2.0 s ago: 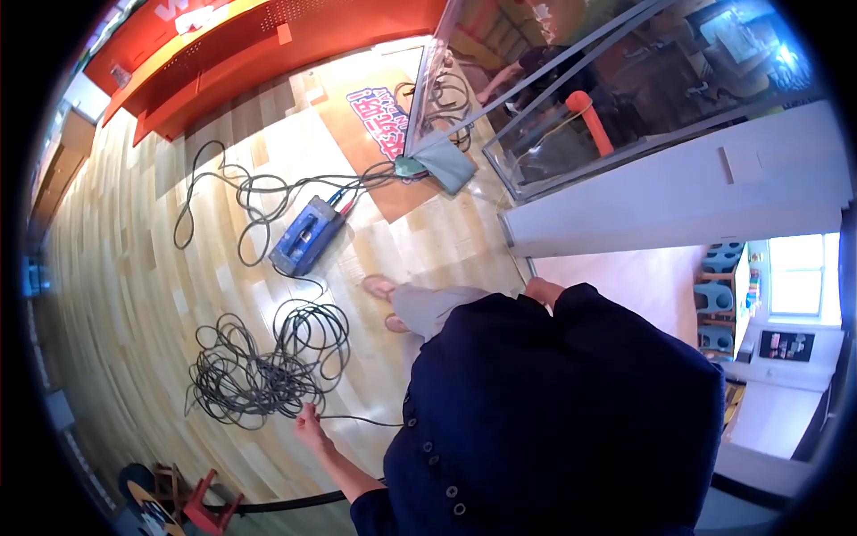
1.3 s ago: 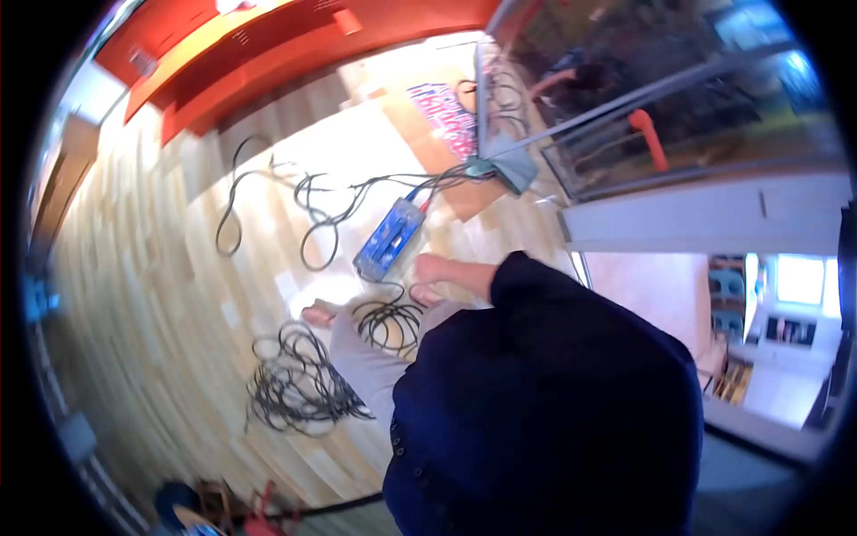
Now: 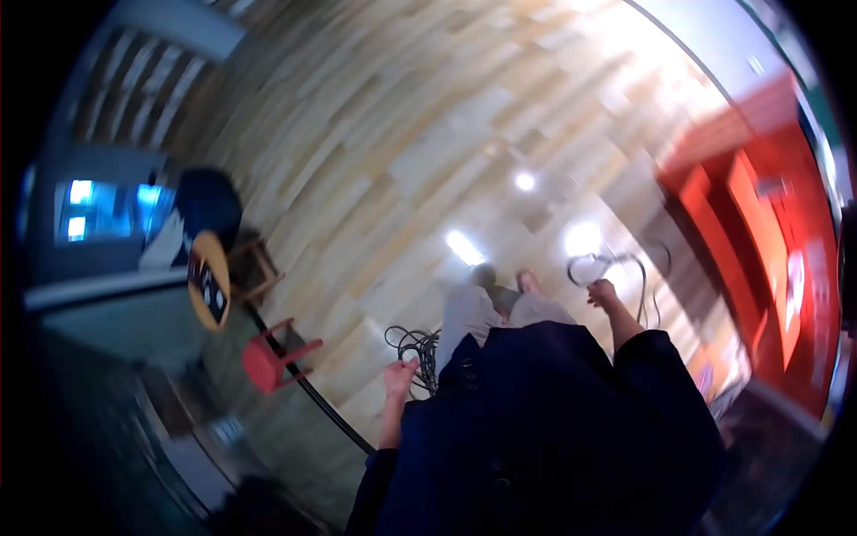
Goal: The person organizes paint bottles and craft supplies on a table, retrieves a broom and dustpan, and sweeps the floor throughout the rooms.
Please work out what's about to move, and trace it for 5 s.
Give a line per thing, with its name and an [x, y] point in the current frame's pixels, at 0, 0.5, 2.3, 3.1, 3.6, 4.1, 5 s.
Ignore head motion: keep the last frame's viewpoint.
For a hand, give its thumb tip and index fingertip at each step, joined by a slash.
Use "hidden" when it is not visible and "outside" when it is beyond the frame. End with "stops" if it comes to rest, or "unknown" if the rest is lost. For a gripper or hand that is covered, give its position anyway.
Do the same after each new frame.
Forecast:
left hand: [416, 359]/[414, 370] [320, 294]/[326, 306] [171, 167]/[172, 171] [142, 185]/[144, 187] [142, 210]/[142, 209] [125, 263]/[126, 263] [129, 325]/[130, 324]
right hand: [586, 287]/[587, 289] [470, 182]/[475, 180] [178, 109]/[179, 109] [166, 139]/[168, 137] [129, 199]/[130, 199] [138, 219]/[138, 218] [132, 300]/[131, 299]

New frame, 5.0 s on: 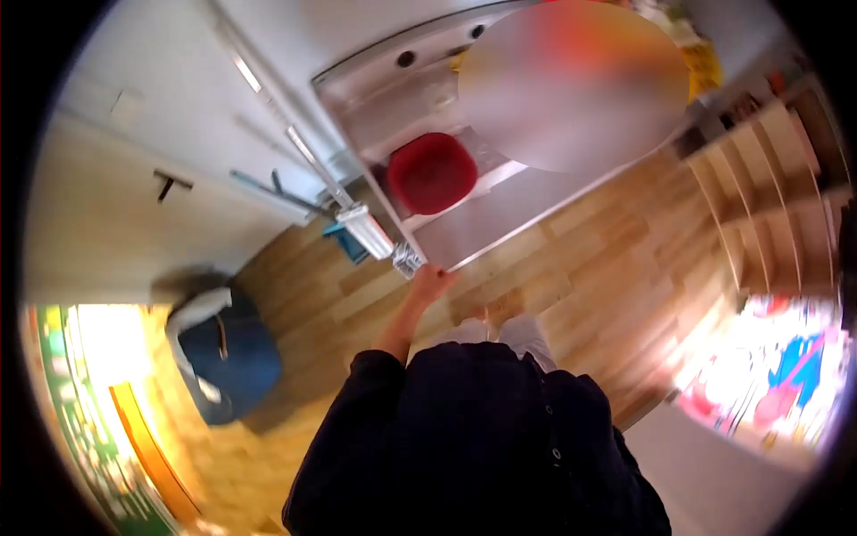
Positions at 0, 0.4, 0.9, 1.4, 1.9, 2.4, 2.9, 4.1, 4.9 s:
teal broom with metal handle: [305, 205] [305, 205] [305, 205] [305, 212] [298, 289] [337, 377] [356, 456] [335, 509] [350, 522]
teal long-handled dustpan: [345, 241] [345, 241] [345, 241] [349, 235] [328, 273] [339, 353] [376, 440] outside outside
left hand: [452, 279]/[441, 281] [376, 273]/[365, 270] [277, 215]/[261, 187] [285, 212]/[284, 195] [274, 301]/[275, 301] [337, 387]/[335, 389] [373, 461]/[374, 461] outside outside
right hand: [546, 375]/[547, 381] [607, 249]/[610, 251] [503, 288]/[504, 293] [420, 275]/[423, 275] [358, 257]/[363, 258] [307, 395]/[321, 403] [369, 476]/[373, 472] [340, 523]/[338, 520] outside

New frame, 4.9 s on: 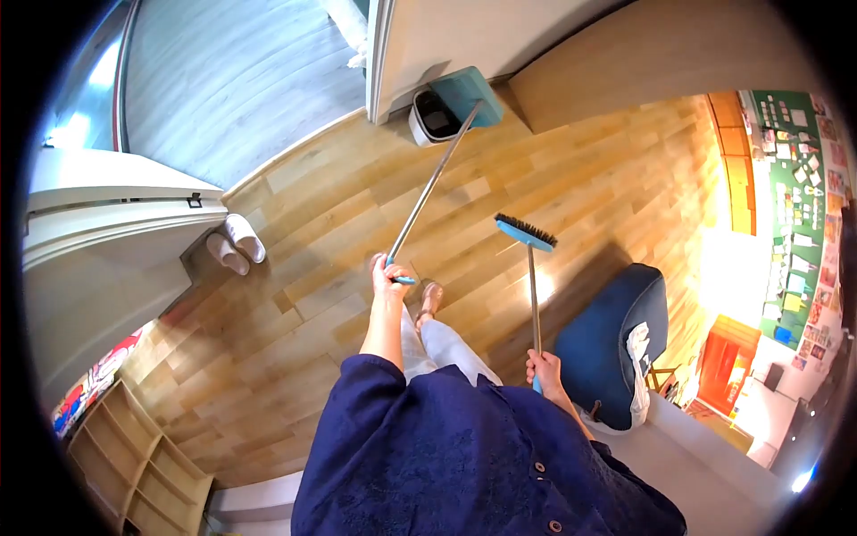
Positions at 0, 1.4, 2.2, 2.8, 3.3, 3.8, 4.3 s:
teal broom with metal handle: [533, 288] [454, 234] [354, 356] [334, 366] [304, 334] [243, 407] [240, 427]
teal long-handled dustpan: [469, 103] [371, 253] [309, 355] [301, 374] [291, 418] [266, 440] [239, 444]
left hand: [382, 253]/[382, 269] [324, 427]/[331, 422] [322, 396]/[321, 397] [323, 409]/[322, 411] [315, 455]/[316, 456] [293, 470]/[295, 470] [264, 469]/[269, 471]
right hand: [532, 350]/[532, 362] [465, 286]/[467, 270] [407, 385]/[396, 369] [384, 381]/[375, 367] [343, 367]/[337, 355] [275, 414]/[267, 404] [257, 424]/[251, 417]

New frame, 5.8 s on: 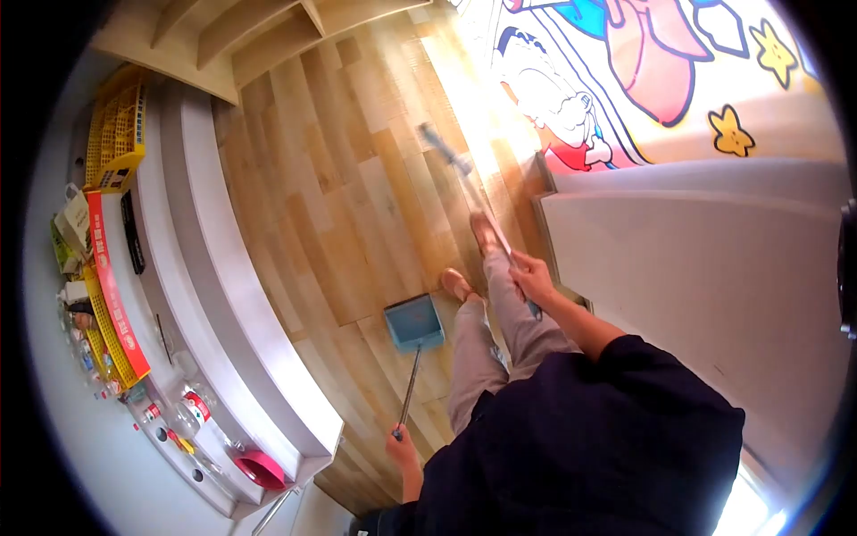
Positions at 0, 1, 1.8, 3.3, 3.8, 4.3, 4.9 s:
teal broom with metal handle: [482, 204] [459, 1] [442, 72] [323, 145] [325, 31] [318, 173] [300, 61]
teal long-handled dustpan: [415, 328] [340, 210] [357, 255] [356, 334] [320, 274] [327, 279] [322, 300]
left hand: [402, 426]/[398, 426] [355, 349]/[367, 355] [380, 385]/[397, 386] [406, 421]/[417, 419] [366, 378]/[376, 375] [391, 367]/[400, 364] [395, 349]/[392, 361]
right hand: [513, 266]/[509, 252] [457, 26]/[456, 26] [482, 117]/[475, 102] [380, 169]/[373, 157] [335, 48]/[334, 46] [351, 186]/[342, 182] [310, 80]/[310, 78]

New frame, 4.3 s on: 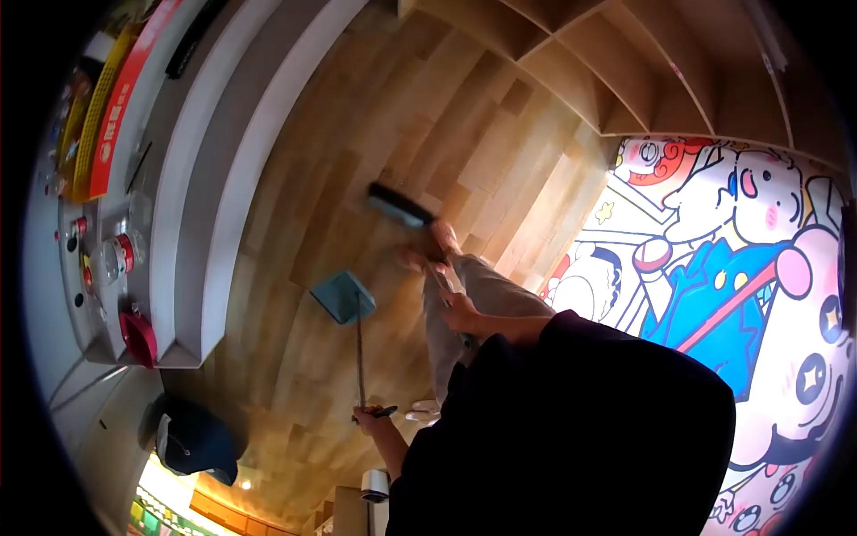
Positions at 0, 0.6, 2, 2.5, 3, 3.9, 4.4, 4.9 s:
teal broom with metal handle: [428, 255] [515, 138] [368, 42] [313, 170] [310, 245] [330, 269] [412, 168] [331, 352]
teal long-handled dustpan: [345, 300] [328, 310] [298, 259] [303, 302] [318, 350] [325, 340] [311, 374] [346, 437]
left hand: [353, 409]/[363, 414] [365, 401]/[356, 405] [321, 381]/[332, 384] [353, 407]/[364, 410] [355, 429]/[365, 435] [365, 438]/[376, 444] [374, 453]/[384, 455] [407, 482]/[413, 480]
right hand: [444, 306]/[438, 287] [501, 163]/[502, 163] [397, 80]/[393, 67] [340, 214]/[336, 202] [362, 279]/[351, 266] [371, 300]/[359, 292] [413, 191]/[418, 192] [358, 379]/[356, 368]

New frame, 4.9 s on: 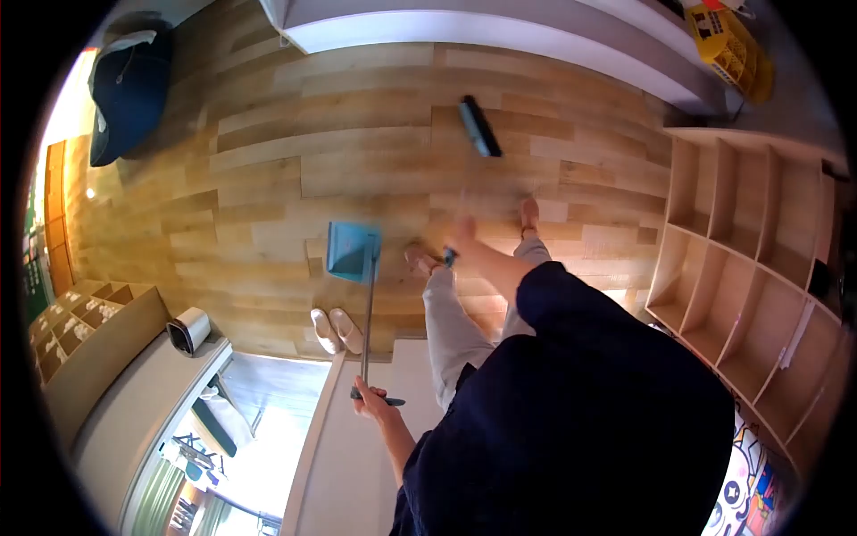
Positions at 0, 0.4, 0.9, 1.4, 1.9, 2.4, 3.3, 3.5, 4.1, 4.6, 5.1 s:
teal broom with metal handle: [467, 181] [354, 226] [553, 228] [430, 255] [245, 266] [311, 288] [228, 287] [213, 277] [384, 88] [221, 129] [201, 152]
teal long-handled dustpan: [355, 255] [324, 296] [334, 316] [298, 328] [266, 343] [258, 356] [247, 346] [242, 336] [228, 261] [223, 234] [213, 249]
left hand: [358, 377]/[363, 381] [342, 401]/[347, 402] [346, 417]/[354, 420] [326, 422]/[333, 423] [298, 419]/[304, 419] [290, 423]/[297, 424] [280, 416]/[284, 414] [268, 400]/[272, 399] [235, 350]/[239, 351] [224, 318]/[228, 321] [224, 314]/[227, 316]
right hand: [447, 228]/[454, 218] [367, 276]/[367, 252] [538, 263]/[542, 256] [415, 276]/[420, 279] [250, 297]/[253, 285] [325, 320]/[326, 313] [226, 301]/[229, 302] [221, 288]/[227, 292] [376, 102]/[381, 103] [236, 168]/[241, 150] [226, 171]/[226, 156]

